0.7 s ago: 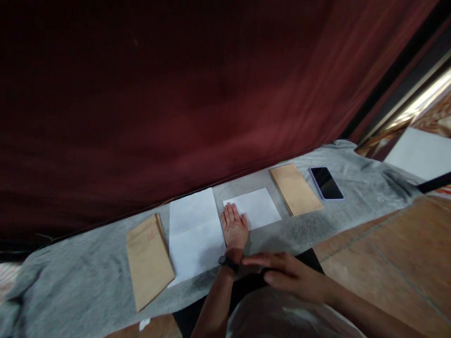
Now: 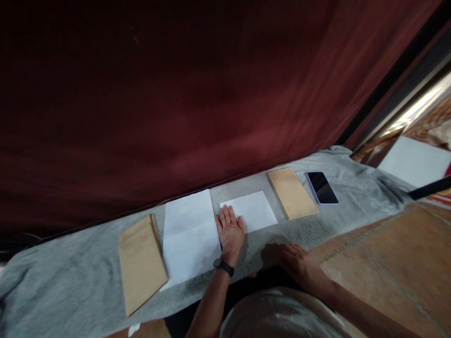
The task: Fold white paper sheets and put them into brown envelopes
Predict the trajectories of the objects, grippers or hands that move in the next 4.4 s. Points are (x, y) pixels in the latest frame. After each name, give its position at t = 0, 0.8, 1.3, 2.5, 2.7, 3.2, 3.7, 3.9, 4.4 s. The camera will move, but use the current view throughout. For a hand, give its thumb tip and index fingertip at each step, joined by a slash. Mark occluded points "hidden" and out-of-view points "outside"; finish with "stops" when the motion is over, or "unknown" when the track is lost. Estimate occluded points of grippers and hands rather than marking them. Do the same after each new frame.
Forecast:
folded white paper sheet: (248, 213) (246, 213) (243, 219) (249, 220) (249, 223) (248, 221) (241, 227) stops
left hand: (238, 219)/(230, 208) (233, 220)/(224, 210) (225, 224)/(222, 223) (258, 217)/(261, 209) (262, 219)/(259, 207) (255, 214)/(253, 202) (254, 217)/(252, 206) (252, 214)/(250, 203) (234, 219)/(230, 208)
right hand: (280, 260)/(279, 265) (261, 219)/(258, 216) (263, 263)/(253, 251) (271, 232)/(271, 234) (269, 235)/(268, 236) (267, 234)/(269, 236) (261, 238)/(261, 239) (263, 239)/(262, 240) (265, 239)/(265, 240)

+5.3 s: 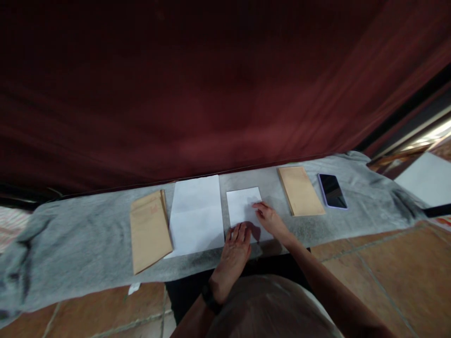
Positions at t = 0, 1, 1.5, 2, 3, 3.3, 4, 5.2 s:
folded white paper sheet: (247, 215) (249, 219) (249, 217) (249, 211) (248, 214) (254, 204) (255, 204) (253, 210)
left hand: (247, 244)/(251, 231) (254, 243)/(253, 234) (245, 244)/(247, 227) (237, 224)/(238, 226) (228, 197)/(227, 203) (224, 185)/(221, 180) (239, 228)/(249, 212) (255, 212)/(254, 199)
right hand: (258, 212)/(251, 207) (277, 237)/(264, 231) (272, 231)/(265, 228) (269, 219)/(266, 220) (267, 204)/(265, 202) (269, 207)/(271, 207) (265, 218)/(269, 219) (259, 237)/(254, 222)

